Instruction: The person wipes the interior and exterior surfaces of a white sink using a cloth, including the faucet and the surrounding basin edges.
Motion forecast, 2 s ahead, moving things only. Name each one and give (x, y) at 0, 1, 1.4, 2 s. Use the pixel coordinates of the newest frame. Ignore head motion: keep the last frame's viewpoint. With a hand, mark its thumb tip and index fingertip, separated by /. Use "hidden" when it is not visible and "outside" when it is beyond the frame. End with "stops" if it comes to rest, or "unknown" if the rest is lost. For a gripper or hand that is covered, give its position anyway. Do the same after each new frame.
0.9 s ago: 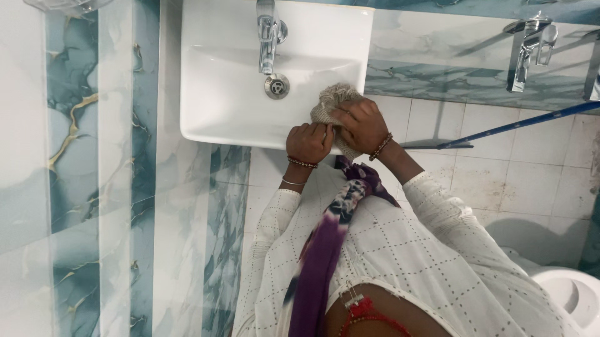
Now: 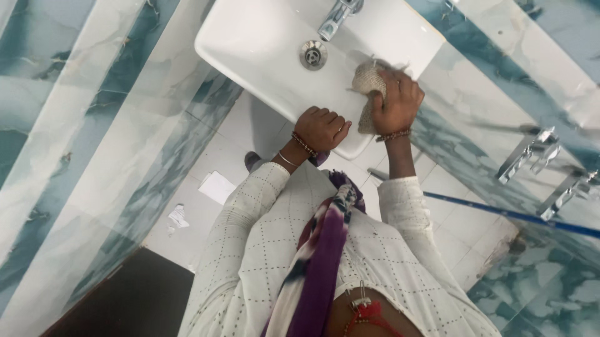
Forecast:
beige cleaning cloth: (372, 89) (250, 27) (339, 88) (279, 72)
left hand: (348, 122)/(336, 127) (240, 29)/(227, 3) (244, 31)/(235, 11) (240, 28)/(229, 6)
right hand: (376, 95)/(379, 75) (248, 47)/(252, 16) (336, 86)/(351, 67) (280, 86)/(280, 62)

